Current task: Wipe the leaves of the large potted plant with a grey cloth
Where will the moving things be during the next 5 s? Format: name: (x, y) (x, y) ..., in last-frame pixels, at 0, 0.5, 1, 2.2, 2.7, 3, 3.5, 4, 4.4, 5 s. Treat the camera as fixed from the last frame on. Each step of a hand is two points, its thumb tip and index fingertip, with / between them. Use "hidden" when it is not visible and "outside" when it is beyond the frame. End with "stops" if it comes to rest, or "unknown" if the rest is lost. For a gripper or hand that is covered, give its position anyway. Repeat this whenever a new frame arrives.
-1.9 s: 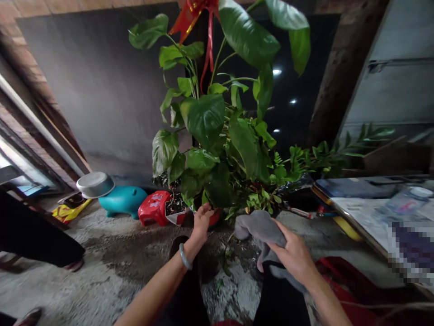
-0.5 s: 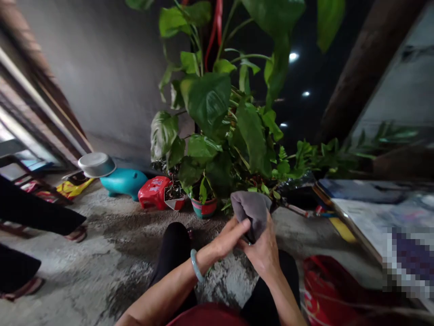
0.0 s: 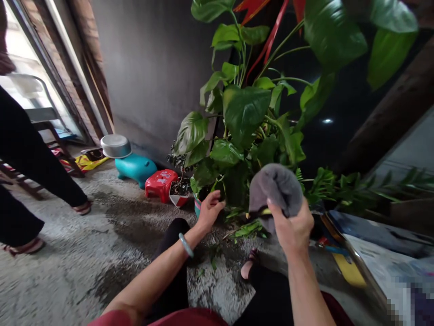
grey cloth: (275, 193) (269, 177) (256, 244) (252, 175) (247, 197) (233, 178) (244, 229) (240, 243) (247, 243) (239, 180)
left hand: (228, 201)/(223, 193) (231, 190)/(228, 194) (217, 163)/(209, 154) unknown
right hand: (268, 195)/(282, 188) (265, 187)/(279, 177) (259, 244)/(261, 238) (254, 187)/(262, 181) (250, 190)/(255, 185) (248, 186)/(248, 175) (243, 202)/(244, 195) (240, 224)/(242, 213) (247, 230)/(251, 216) (236, 175)/(250, 160)

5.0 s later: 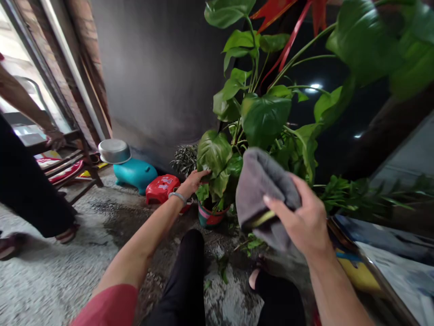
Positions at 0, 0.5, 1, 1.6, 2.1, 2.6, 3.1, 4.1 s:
grey cloth: (266, 197) (249, 184) (243, 182) (266, 257) (316, 294) (354, 181) (329, 170) (296, 274)
left hand: (212, 170)/(208, 169) (210, 176)/(206, 175) (209, 176)/(204, 175) (221, 204)/(215, 205) (281, 198)/(277, 189) (283, 198)/(279, 190) (272, 201)/(271, 192) (277, 202)/(270, 184)
right hand: (264, 193)/(275, 174) (245, 177)/(253, 159) (239, 179)/(247, 162) (269, 241)/(269, 226) (326, 284)/(321, 266) (354, 191)/(370, 182) (330, 181)/(339, 173) (305, 262)/(297, 245)

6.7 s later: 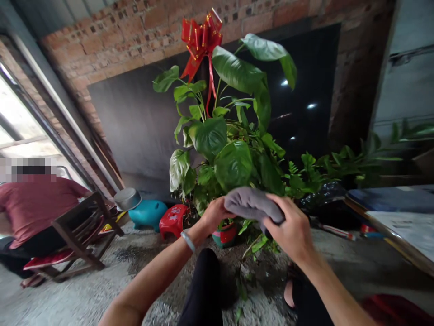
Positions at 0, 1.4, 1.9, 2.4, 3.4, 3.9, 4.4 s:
grey cloth: (253, 206) hidden hidden (197, 131) (184, 141) (182, 184) (212, 183)
left hand: (225, 199)/(226, 198) (197, 170)/(191, 161) (194, 146)/(207, 145) (182, 153)/(200, 153) (176, 180)/(175, 182) (173, 188)/(172, 189) unknown

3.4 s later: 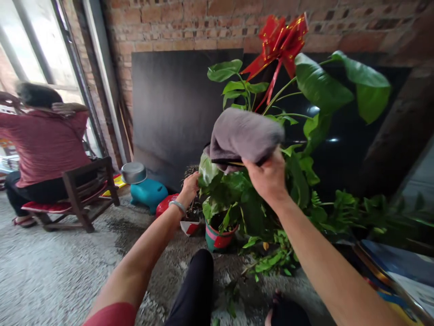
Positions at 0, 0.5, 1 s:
grey cloth: (245, 139) (218, 181) (251, 190)
right hand: (245, 161)/(253, 152) (225, 183)/(229, 176) (249, 196)/(257, 190)

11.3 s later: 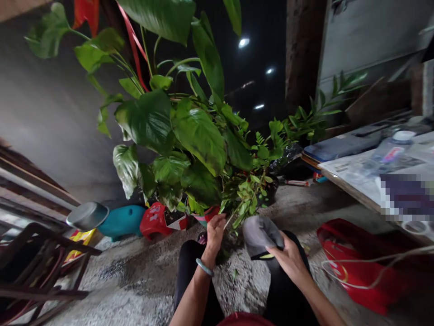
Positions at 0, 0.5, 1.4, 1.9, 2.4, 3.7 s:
grey cloth: (262, 236) (289, 217) (255, 192) (254, 222) hidden (232, 211)
left hand: (227, 215)/(227, 212) (246, 166)/(243, 160) (215, 183)/(222, 180) (214, 187)/(219, 182) (202, 206)/(200, 201) (194, 209)/(193, 202)
right hand: (269, 244)/(267, 236) (296, 218)/(299, 212) (260, 186)/(258, 175) (258, 220)/(255, 209) unknown

